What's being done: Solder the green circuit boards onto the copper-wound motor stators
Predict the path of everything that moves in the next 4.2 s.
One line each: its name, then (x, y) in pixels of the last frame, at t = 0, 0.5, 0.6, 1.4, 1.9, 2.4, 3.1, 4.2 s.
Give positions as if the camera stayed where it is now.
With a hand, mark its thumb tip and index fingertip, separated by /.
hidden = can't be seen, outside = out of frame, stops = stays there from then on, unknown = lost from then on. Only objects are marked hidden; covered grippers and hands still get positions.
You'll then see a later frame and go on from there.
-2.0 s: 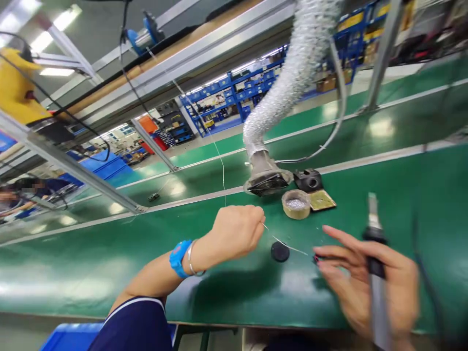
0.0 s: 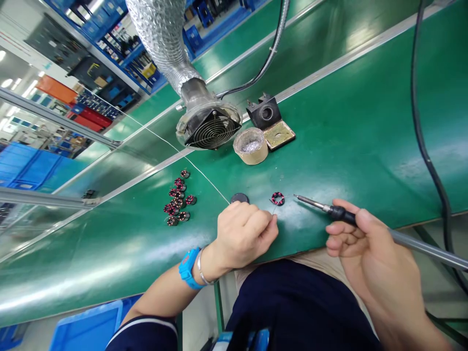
left hand: (273, 214)/(267, 228) (273, 215)/(268, 228) (273, 215)/(268, 228) (275, 214)/(269, 229) (277, 214)/(270, 228) (275, 213)/(270, 226) (279, 213)/(271, 227) (253, 201)/(251, 210)

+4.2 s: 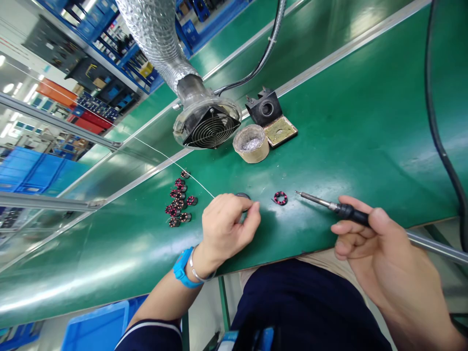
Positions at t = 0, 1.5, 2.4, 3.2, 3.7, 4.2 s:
soldering iron: (371, 222) (369, 218) (366, 217) (372, 217) (318, 109) (318, 136)
solder wire: (186, 173) (193, 157) (193, 159) (193, 159) (171, 164) (169, 164)
left hand: (255, 202)/(253, 212) (264, 204)/(269, 210) (264, 206)/(269, 209) (257, 199)/(259, 202) (216, 197)/(213, 186) (230, 206)/(226, 191)
right hand: (368, 208)/(341, 202) (370, 202)/(350, 200) (368, 203)/(344, 200) (376, 201)/(351, 199) (303, 107)/(294, 112) (293, 133)/(290, 116)

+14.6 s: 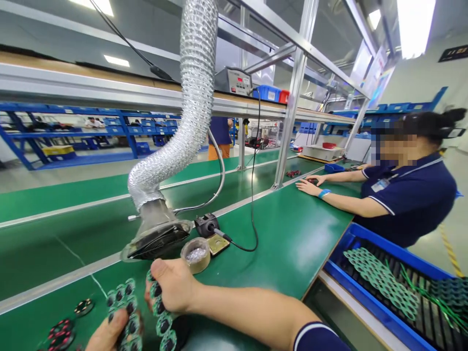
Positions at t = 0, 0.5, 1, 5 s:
panel of round green circuit boards: (139, 317) (133, 318) (128, 331) (142, 321)
right hand: (151, 257)/(149, 288) (159, 252)/(162, 258) (146, 286)/(151, 298) (161, 257)/(162, 260)

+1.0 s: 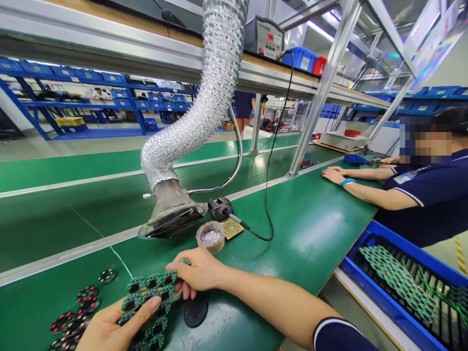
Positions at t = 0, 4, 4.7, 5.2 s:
panel of round green circuit boards: (150, 304) (162, 296) (137, 302) (148, 303)
left hand: (162, 298)/(158, 297) (141, 274)/(165, 278) (154, 288)/(146, 289) (156, 285)/(156, 282)
right hand: (165, 264)/(170, 275) (179, 238)/(179, 240) (178, 254)/(178, 251) (174, 261)/(175, 263)

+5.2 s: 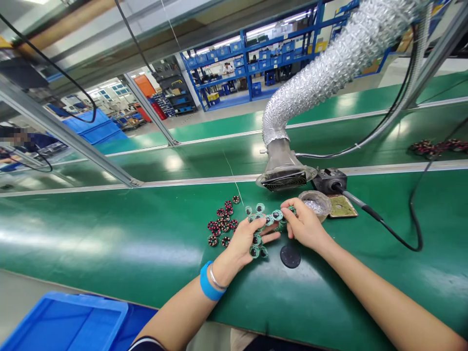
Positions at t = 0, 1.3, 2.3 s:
left hand: (270, 218)/(268, 216) (271, 222)/(270, 218) (282, 223)/(271, 218)
right hand: (282, 208)/(279, 210) (273, 221)/(273, 210) (270, 218)/(274, 214)

